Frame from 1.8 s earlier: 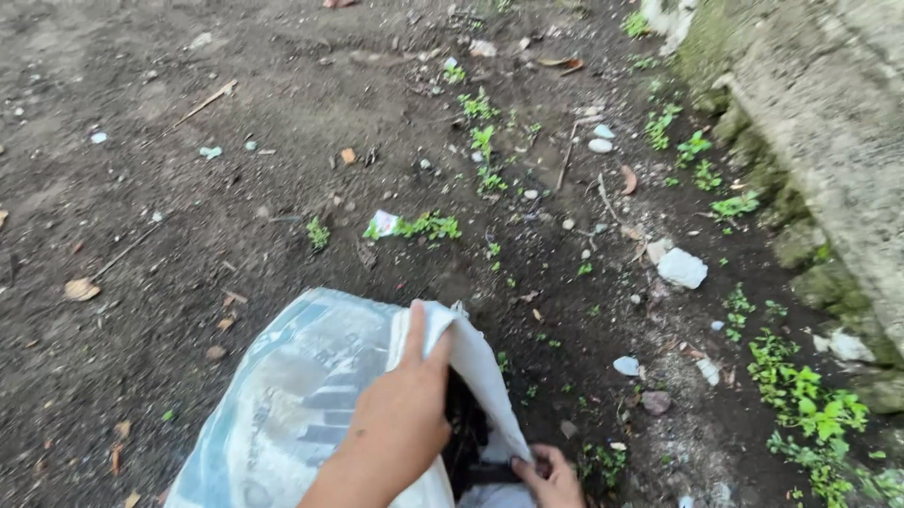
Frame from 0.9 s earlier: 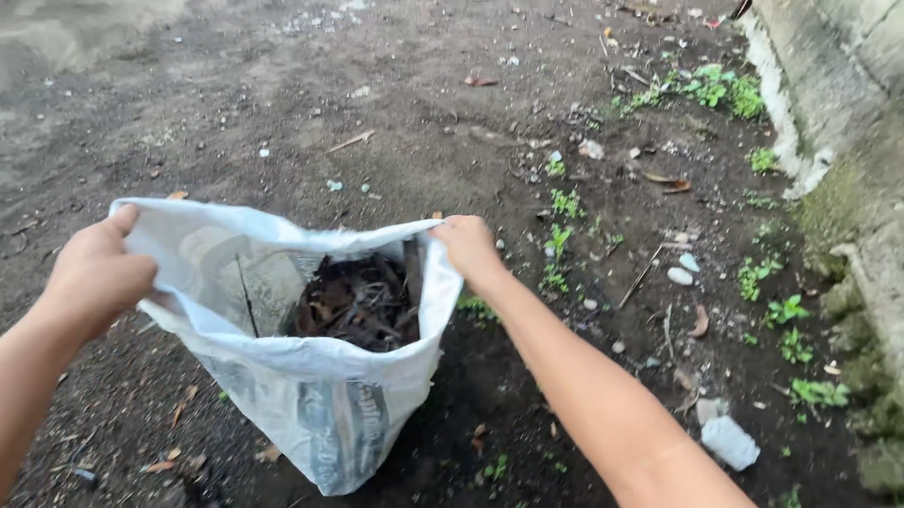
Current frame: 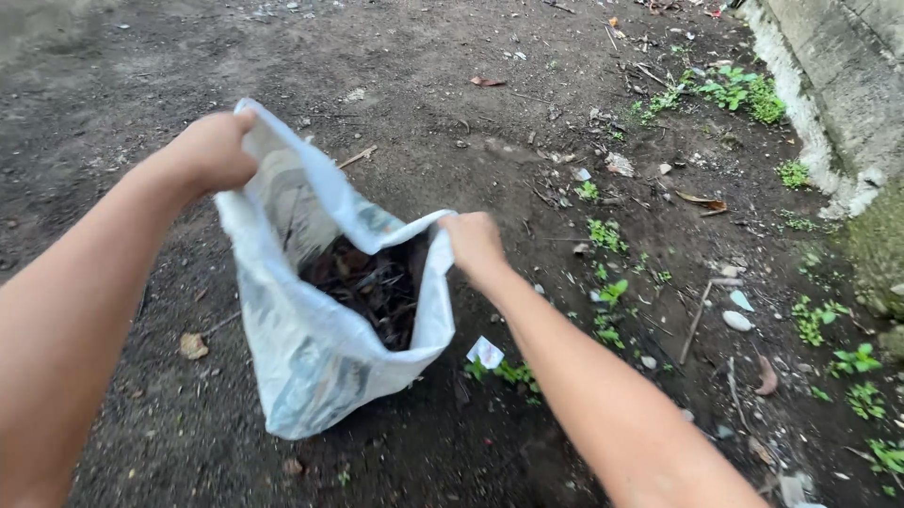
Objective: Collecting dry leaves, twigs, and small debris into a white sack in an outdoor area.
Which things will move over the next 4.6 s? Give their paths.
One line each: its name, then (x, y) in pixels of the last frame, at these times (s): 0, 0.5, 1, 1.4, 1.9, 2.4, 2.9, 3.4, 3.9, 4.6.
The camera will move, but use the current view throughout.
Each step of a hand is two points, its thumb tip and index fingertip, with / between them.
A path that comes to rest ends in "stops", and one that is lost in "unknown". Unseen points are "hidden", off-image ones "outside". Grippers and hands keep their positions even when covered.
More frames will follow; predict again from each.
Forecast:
white woven sack: (336, 289) (380, 260) (397, 276) (418, 260) (448, 263) (437, 265) (416, 272) (420, 273) (329, 202) (320, 240)
small white and red wrapper: (484, 353) (484, 353) (484, 353) (484, 353) (484, 353) (496, 349) (541, 293) hidden hidden hidden
dark piece of bark: (460, 391) (460, 391) (460, 391) (460, 391) (460, 391) (460, 391) (460, 391) (460, 391) (460, 391) (440, 372)
left hand: (231, 163)/(246, 116) (357, 160)/(369, 132) (385, 222)/(372, 162) (382, 201)/(393, 166) (433, 241)/(450, 205) (467, 265)/(494, 233) (476, 254)/(496, 230) (453, 240)/(454, 194) (235, 134)/(227, 107) (288, 213)/(291, 186)
right hand: (443, 222)/(448, 238) (475, 231)/(482, 248) (478, 273)/(489, 275) (525, 245)/(525, 244) (486, 358)/(496, 351) (498, 363)/(502, 358) (557, 304)/(557, 301) (519, 303)/(518, 297) (393, 156)/(384, 141) (397, 234)/(392, 222)

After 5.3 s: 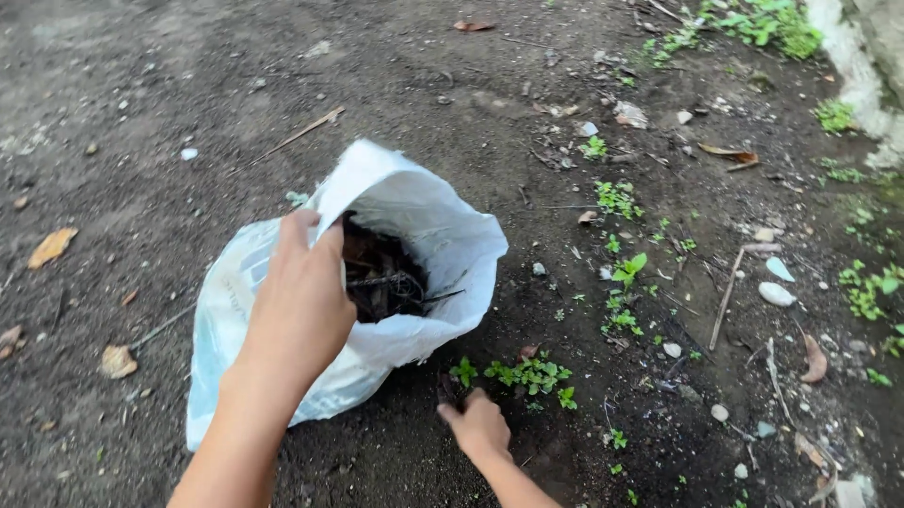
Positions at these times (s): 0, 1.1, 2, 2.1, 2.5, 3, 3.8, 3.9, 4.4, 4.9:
white woven sack: (346, 289) (296, 334) (292, 330) (288, 337) (303, 337) (308, 268) (308, 268) (308, 268) (323, 291) (420, 257)
small reddish-brown scrap: (528, 351) (528, 351) (523, 298) (490, 306) hidden hidden hidden hidden hidden hidden
left hand: (324, 285)/(338, 238) (362, 290)/(377, 220) (394, 288)/(403, 261) (397, 292)/(402, 253) (395, 288)/(408, 246) (423, 167)/(436, 133) (463, 177)/(462, 164) (447, 182)/(445, 170) (289, 263)/(290, 259) (403, 202)/(390, 171)
right hand: (446, 405)/(463, 405) (482, 308)/(478, 302) (484, 289)/(488, 283) (452, 287)/(450, 274) (548, 316)/(553, 298) (486, 325)/(493, 309) (571, 321)/(579, 304) (554, 305)/(559, 293) (381, 231)/(392, 212) (497, 135)/(498, 137)

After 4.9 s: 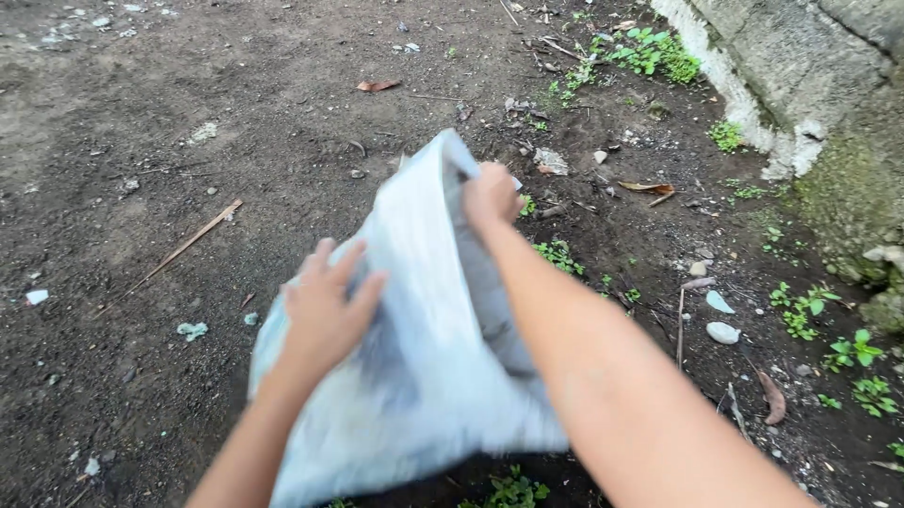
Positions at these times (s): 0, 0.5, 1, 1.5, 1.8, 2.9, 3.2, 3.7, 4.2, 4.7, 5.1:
white woven sack: (403, 332) (422, 327) (449, 327) (450, 316) (411, 318) (398, 330) (388, 335) (411, 328) (421, 308) (434, 329) (466, 330)
long straight brown stick: (679, 329) (679, 329) (679, 329) (679, 329) (679, 329) (679, 329) (679, 329) (805, 357) (751, 245) (642, 343) (630, 330)
left hand: (383, 281)/(356, 242) (566, 302)/(562, 245) (570, 358)/(554, 352) (569, 396)/(562, 398) (539, 422)/(535, 421) (550, 424)/(545, 416) (547, 428)/(543, 416) (568, 413)/(557, 398) (522, 382)/(511, 355) (551, 395)/(525, 355) (559, 287)/(532, 283)
right hand: (467, 178)/(467, 180) (526, 232)/(526, 231) (743, 367)/(750, 376) (753, 400)/(765, 405) (743, 401)/(751, 403) (584, 341)/(579, 334) (656, 387)/(660, 386) (663, 403)/(666, 402) (582, 308)/(579, 305) (581, 324)/(576, 324) (732, 444)/(732, 442)

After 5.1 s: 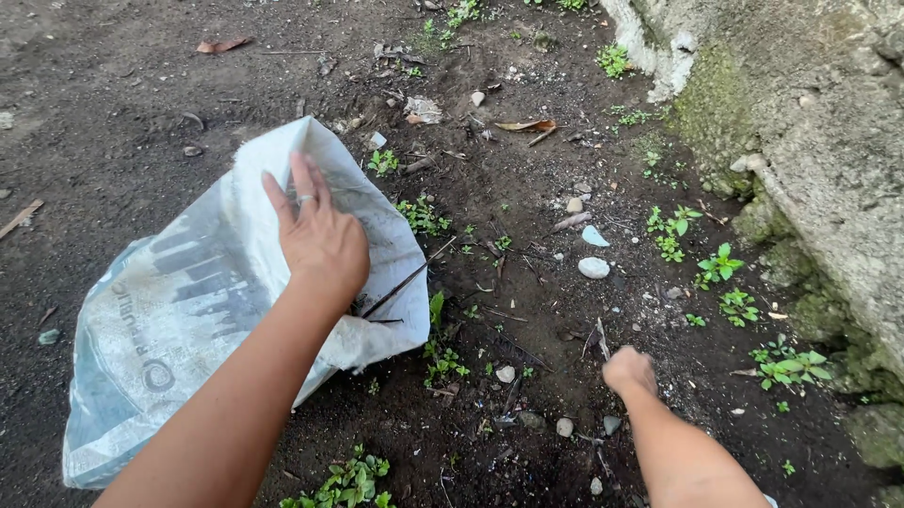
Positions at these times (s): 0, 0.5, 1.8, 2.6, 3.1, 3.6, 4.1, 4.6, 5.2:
white woven sack: (247, 303) (213, 309) (233, 304) (224, 299) (214, 305) (213, 308) (218, 308) (232, 286) (226, 287)
pale crooked twig: (605, 343) (579, 302) hidden hidden hidden hidden hidden hidden hidden
left hand: (347, 241)/(324, 241) (299, 235)/(282, 214) (304, 238)/(304, 201) (308, 245)/(306, 203) (301, 247)/(301, 203) (309, 247)/(308, 202) (310, 263)/(310, 210) (314, 264)/(320, 209) (313, 260)/(318, 205)
right hand: (611, 366)/(615, 364) (580, 326)/(582, 328) (433, 300)/(427, 299) (342, 284)/(323, 257) (512, 339)/(512, 328) (506, 319)/(507, 316) (399, 252)/(403, 255) (428, 319)/(424, 278) (446, 301)/(453, 294)

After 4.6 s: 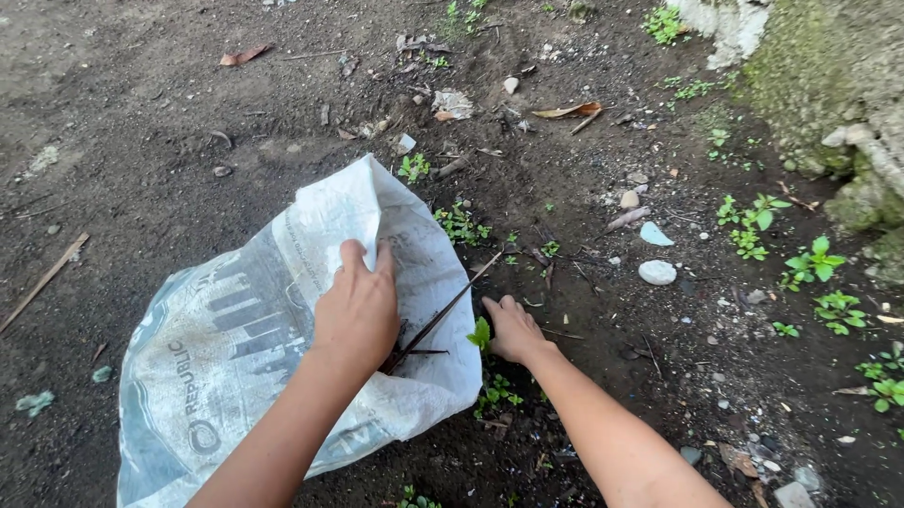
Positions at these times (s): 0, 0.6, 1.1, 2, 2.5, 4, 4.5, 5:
white woven sack: (290, 332) (284, 333) (271, 352) (281, 341) (274, 346) (269, 348) (271, 331) (283, 322)
dark clump of debris: hidden (500, 325) (411, 287) hidden hidden hidden hidden hidden
short dark twig: hidden hidden hidden (522, 300) (433, 275) hidden hidden hidden
right hand: (491, 346)/(486, 301) (510, 325)/(517, 318) (435, 289)/(438, 274) (521, 318)/(526, 316) (460, 271)/(461, 264) (479, 289)/(477, 284) (591, 300)/(593, 302) (609, 342)/(618, 336)

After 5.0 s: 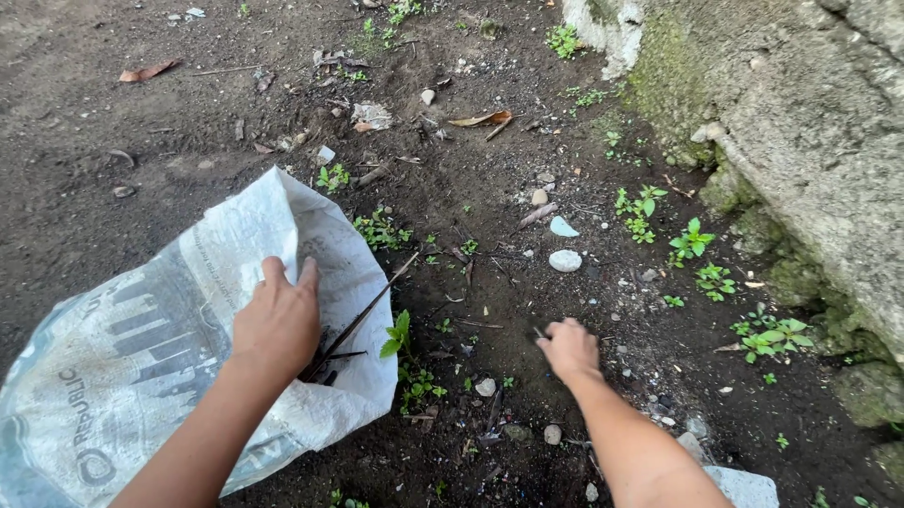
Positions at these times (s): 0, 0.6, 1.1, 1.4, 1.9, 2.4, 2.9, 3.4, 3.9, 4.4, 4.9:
white woven sack: (198, 346) (201, 361) (205, 366) (214, 361) (209, 381) (257, 343) (37, 303) (117, 330) (127, 313) (123, 318) (131, 314)
left hand: (295, 310)/(306, 257) (298, 315)/(306, 262) (299, 313)/(307, 259) (294, 312)/(311, 257) (307, 298)/(334, 269) (272, 280)/(263, 244) outside (177, 249)/(157, 198) (206, 265)/(198, 243) (219, 254)/(215, 247) (212, 256)/(216, 250)
right hand: (541, 342)/(549, 336) (523, 332)/(522, 328) (360, 315)/(344, 298) (437, 289)/(425, 277) (449, 315)/(452, 317) (404, 284)/(400, 285) (160, 203)/(134, 176) (297, 291)/(287, 271) (318, 283)/(318, 277) (437, 266)/(436, 258) (428, 291)/(434, 280)

